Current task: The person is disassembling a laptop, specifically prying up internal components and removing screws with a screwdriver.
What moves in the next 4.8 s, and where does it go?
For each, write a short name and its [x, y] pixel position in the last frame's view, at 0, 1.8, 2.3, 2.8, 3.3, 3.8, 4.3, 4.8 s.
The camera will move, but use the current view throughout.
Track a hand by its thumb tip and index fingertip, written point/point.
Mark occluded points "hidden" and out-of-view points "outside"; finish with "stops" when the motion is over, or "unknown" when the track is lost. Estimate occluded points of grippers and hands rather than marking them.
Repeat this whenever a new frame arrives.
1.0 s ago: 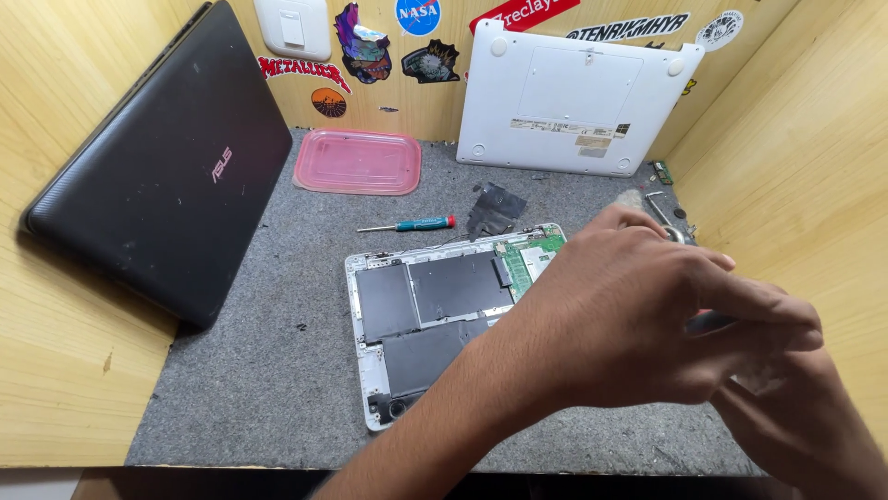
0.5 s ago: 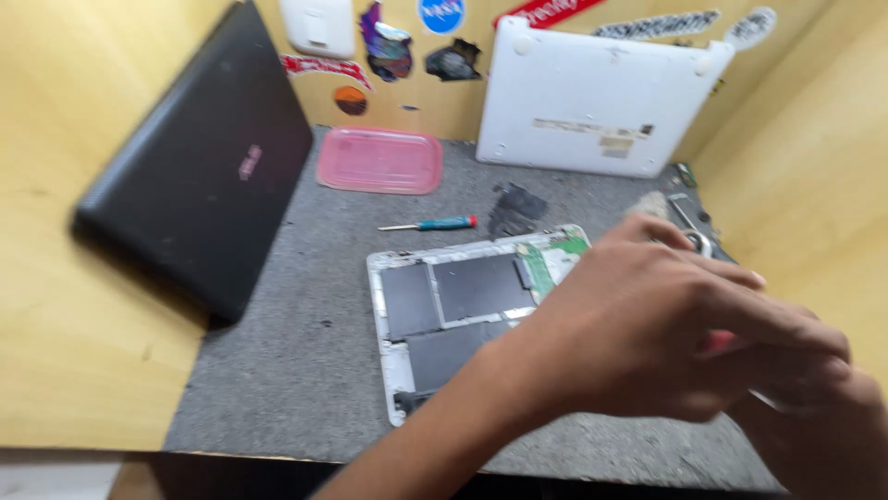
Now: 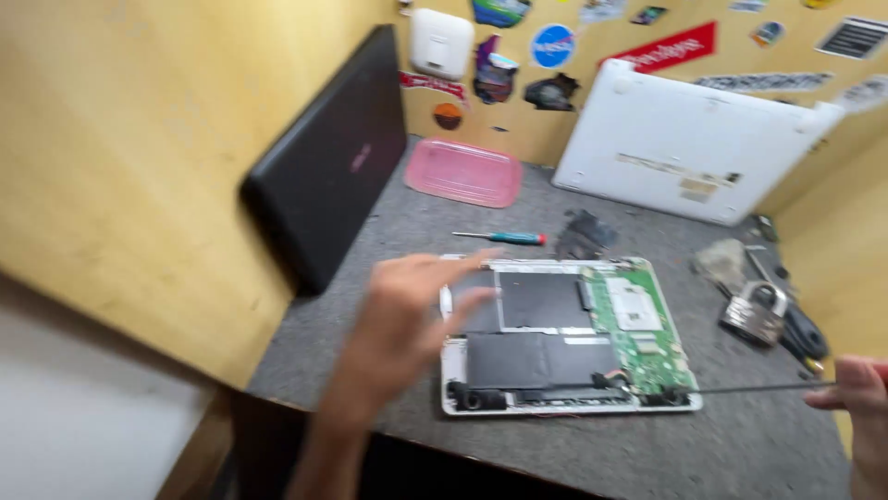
long red-handled screwdriver: [841, 385] hidden hidden hidden [818, 389] [791, 392] [776, 388] [765, 393]
tiny black screw: [419, 308] [419, 308] [419, 308] [482, 302] [612, 352] [609, 357] [603, 354] [599, 354]
left hand: [518, 320]/[528, 264] [398, 313]/[402, 302] [407, 311]/[407, 308] [465, 304]/[460, 306] [591, 358]/[571, 334] [586, 361]/[569, 353] [583, 360]/[562, 355] [575, 361]/[552, 357]

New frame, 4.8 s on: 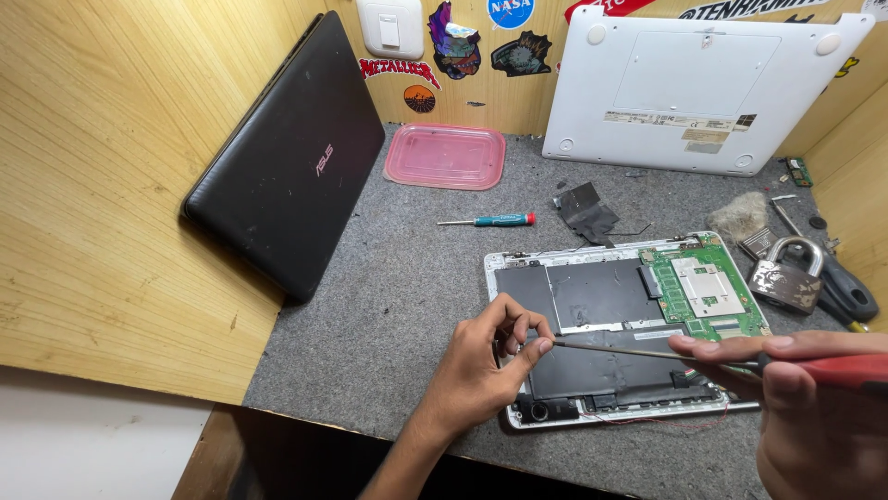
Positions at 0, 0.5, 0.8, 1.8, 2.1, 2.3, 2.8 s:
long red-handled screwdriver: [756, 364] [770, 354] [777, 350] [615, 168] [610, 167] [609, 166] [649, 195]
tiny black screw: [556, 342] [558, 341] [559, 341] [514, 255] [513, 255] [514, 253] hidden
left hand: [547, 345]/[519, 346] [547, 345]/[515, 347] [548, 343]/[527, 336] [535, 329]/[523, 285] [532, 327]/[522, 284] [533, 328]/[523, 285] [525, 325]/[504, 271]
right hand: [804, 363]/[788, 344] [788, 343]/[771, 316] [809, 343]/[801, 328] [596, 147]/[613, 155] [590, 147]/[606, 154] [592, 146]/[606, 155] [633, 175]/[645, 183]

